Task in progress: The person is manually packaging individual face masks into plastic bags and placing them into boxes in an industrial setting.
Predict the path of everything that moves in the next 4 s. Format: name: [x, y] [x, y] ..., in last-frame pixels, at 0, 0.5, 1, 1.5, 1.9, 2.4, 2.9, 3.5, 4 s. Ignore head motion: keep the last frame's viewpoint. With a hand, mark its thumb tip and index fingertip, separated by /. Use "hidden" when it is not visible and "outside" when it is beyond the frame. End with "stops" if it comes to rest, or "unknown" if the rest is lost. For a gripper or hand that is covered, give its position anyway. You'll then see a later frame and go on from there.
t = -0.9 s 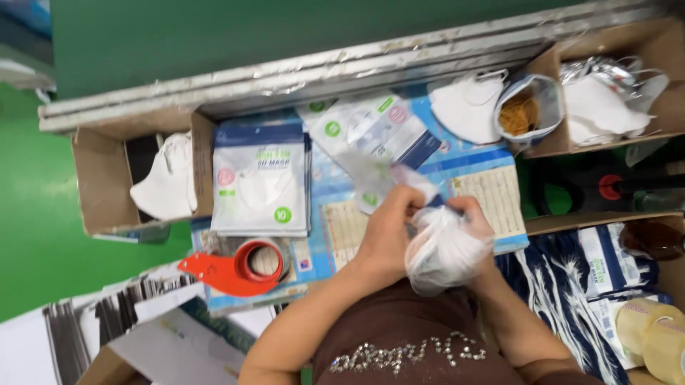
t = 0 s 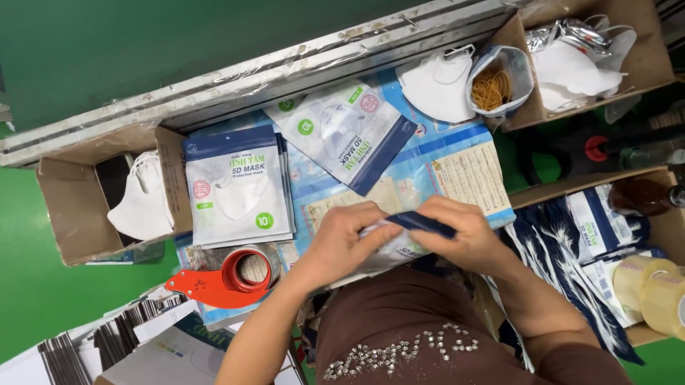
5D mask plastic pouch: [392, 244] [399, 248] [427, 225] [239, 196] [232, 191] stops
left hand: [395, 231]/[390, 228] [401, 230]/[397, 227] [395, 228]/[364, 194] [231, 200]/[183, 182] [336, 200]/[314, 177] [364, 167]/[333, 131] [348, 155]/[310, 122] [326, 145]/[296, 126] [324, 143]/[293, 125]
right hand: [421, 228]/[419, 209] [410, 244]/[414, 237] [474, 213]/[466, 211] [398, 240]/[398, 234] [392, 179]/[391, 147] [352, 1]/outside outside outside outside

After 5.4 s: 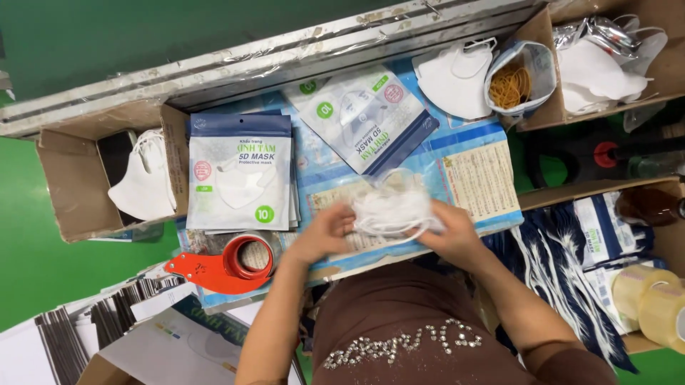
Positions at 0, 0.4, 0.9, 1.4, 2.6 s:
bunch of white face masks: [392, 211] [401, 259] [431, 205] [422, 253] [448, 156]
left hand: [348, 246]/[372, 206] [387, 243]/[390, 210] [377, 232]/[407, 215] [403, 253]/[418, 229] [398, 169]/[394, 167]
right hand: [410, 232]/[409, 208] [405, 235]/[404, 211] [431, 235]/[417, 204] [414, 241]/[411, 191] [415, 176]/[418, 152]

